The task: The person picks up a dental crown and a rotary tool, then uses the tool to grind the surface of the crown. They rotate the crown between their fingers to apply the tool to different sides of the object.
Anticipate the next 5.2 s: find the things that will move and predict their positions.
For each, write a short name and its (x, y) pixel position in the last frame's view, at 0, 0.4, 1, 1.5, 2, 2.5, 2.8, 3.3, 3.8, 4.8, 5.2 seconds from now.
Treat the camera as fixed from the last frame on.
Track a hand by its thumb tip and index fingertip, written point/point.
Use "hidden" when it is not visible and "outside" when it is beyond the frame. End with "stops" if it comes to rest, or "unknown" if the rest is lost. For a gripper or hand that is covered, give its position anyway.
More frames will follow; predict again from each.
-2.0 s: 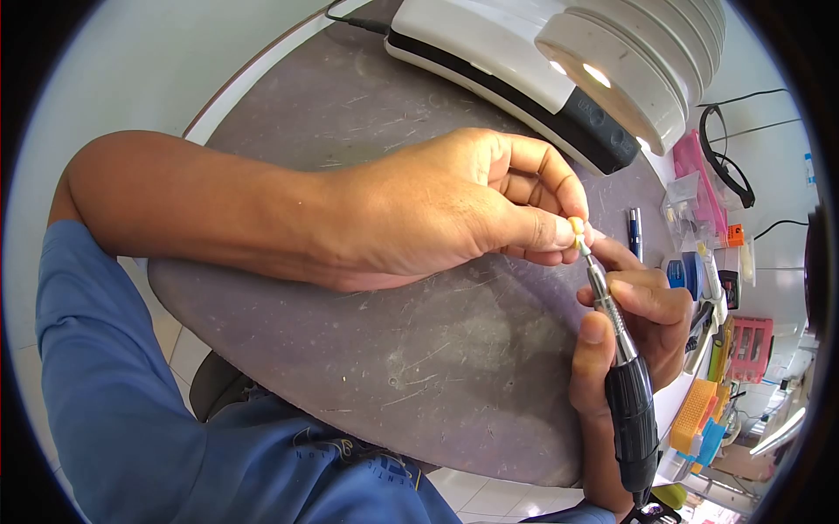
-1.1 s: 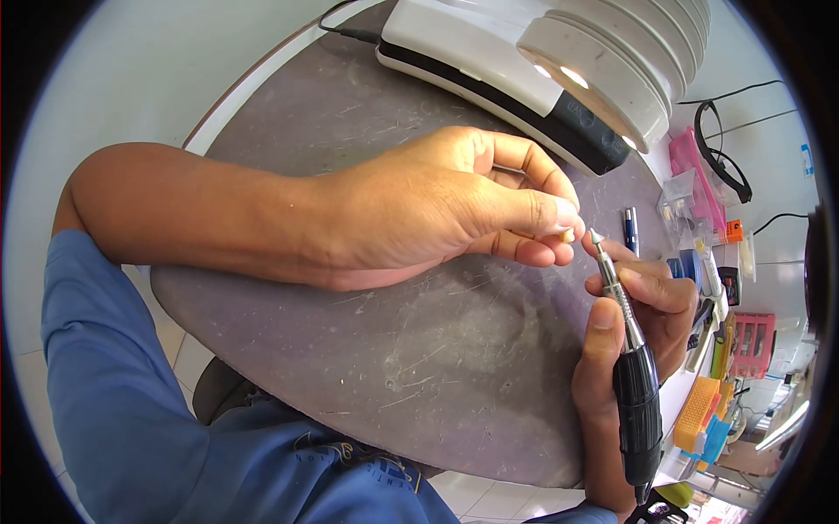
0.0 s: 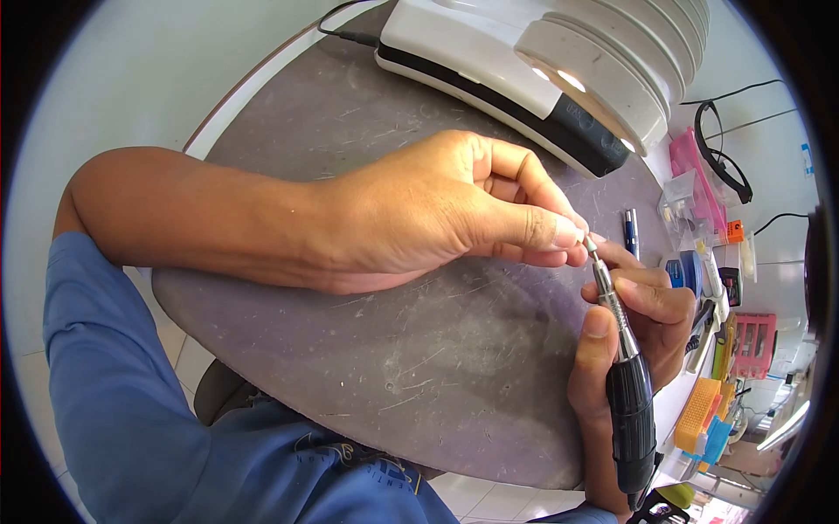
left hand: (572, 234)/(567, 231) (569, 247)/(573, 232) (572, 255)/(583, 240) stops
right hand: (576, 314)/(627, 284) (586, 337)/(624, 298) (575, 325)/(623, 291) (568, 314)/(614, 285) stops

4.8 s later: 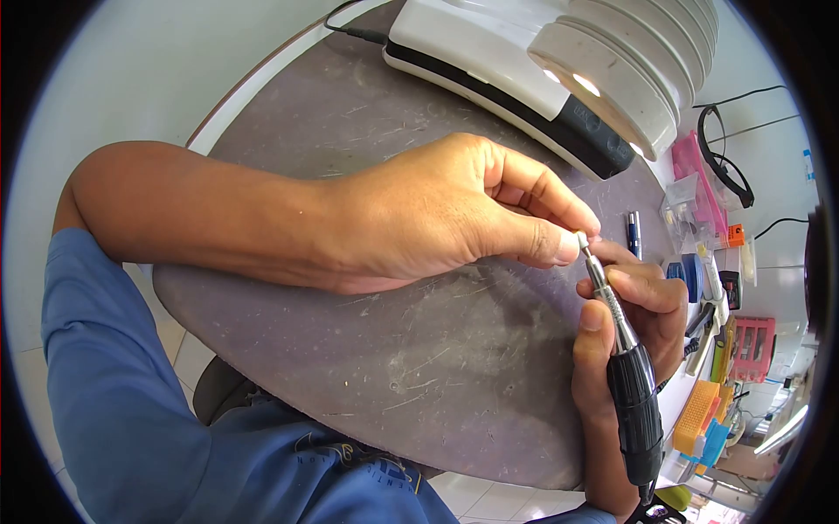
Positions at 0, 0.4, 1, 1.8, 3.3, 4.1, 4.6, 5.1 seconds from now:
left hand: (578, 248)/(587, 235) (576, 251)/(589, 237) (577, 262)/(585, 241) (579, 261)/(583, 240) (578, 266)/(580, 240) (578, 258)/(582, 238) unknown
right hand: (571, 308)/(618, 282) (576, 311)/(624, 281) (573, 309)/(623, 279) (574, 307)/(624, 275) (571, 308)/(621, 276) (595, 305)/(626, 273) (576, 306)/(625, 276) (600, 304)/(629, 273)

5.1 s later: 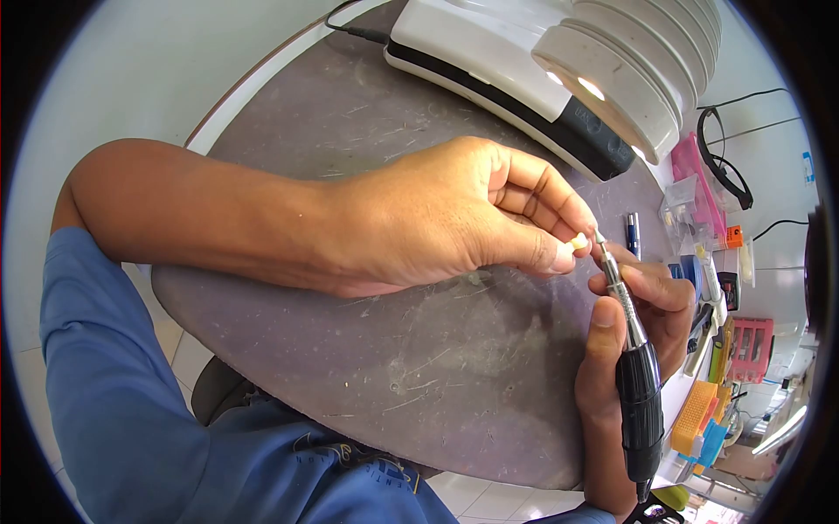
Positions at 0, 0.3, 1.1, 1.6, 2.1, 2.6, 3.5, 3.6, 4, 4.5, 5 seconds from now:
small ivory dental crown: (578, 242) (574, 244) (578, 237) (584, 249) (584, 245) (584, 244) (584, 241) (583, 241) (569, 249) (553, 230) (551, 218)
black and silver rotary tool: (638, 363) (632, 369) (638, 366) (635, 367) (633, 364) (632, 367) (618, 386) (614, 388) (611, 394) (650, 331) (662, 345)
left hand: (576, 266)/(586, 241) (575, 268)/(586, 242) (578, 254)/(585, 242) (582, 247)/(584, 248) (585, 244)/(584, 249) (583, 242)/(584, 249) (585, 234)/(589, 241) (582, 228)/(587, 240) (575, 227)/(580, 241) (554, 208)/(560, 216) (553, 225)/(561, 215)
right hand: (600, 308)/(628, 276) (580, 314)/(629, 280) (590, 310)/(637, 281) (588, 311)/(632, 283) (578, 309)/(623, 282) (582, 307)/(623, 280) (571, 331)/(620, 299) (568, 332)/(617, 300) (557, 347)/(616, 308) (634, 307)/(623, 264) (641, 297)/(621, 269)

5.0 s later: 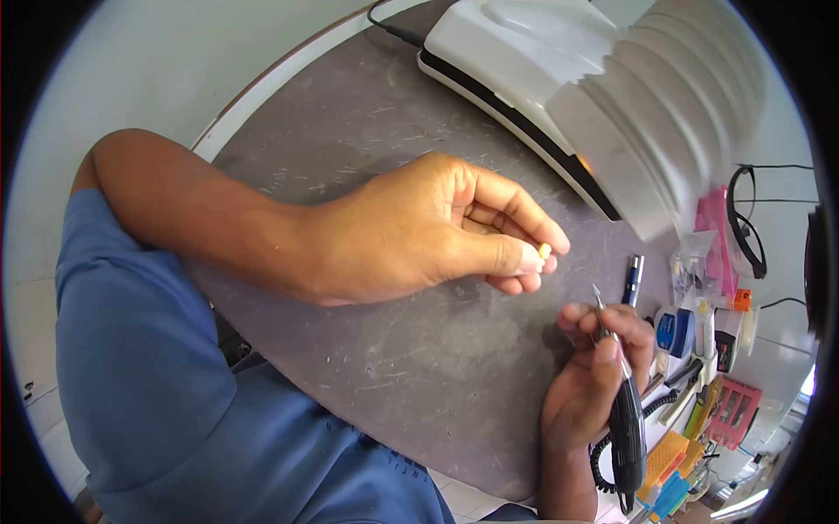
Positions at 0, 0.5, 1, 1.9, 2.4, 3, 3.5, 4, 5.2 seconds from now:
small ivory dental crown: (543, 253) (549, 228) (551, 238) (548, 244) (546, 245) (555, 235) (553, 241) (562, 246) (558, 248)
black and silver rotary tool: (623, 396) (629, 382) (600, 383) (592, 376) (593, 377) (625, 357) (593, 382) (583, 383) (579, 385)
left hand: (540, 262)/(556, 251) (553, 237)/(566, 235) (558, 219)/(565, 229) (556, 223)/(559, 238) (560, 225)/(555, 237) (552, 245)/(565, 243) (550, 251)/(564, 244) (548, 249)/(561, 248) (550, 249)/(557, 255)
right hand: (614, 346)/(606, 313) (601, 294)/(603, 273) (570, 298)/(586, 270) (562, 300)/(587, 286) (551, 299)/(585, 281) (598, 279)/(633, 259) (560, 308)/(616, 292) (544, 310)/(600, 299) (533, 317)/(595, 297)

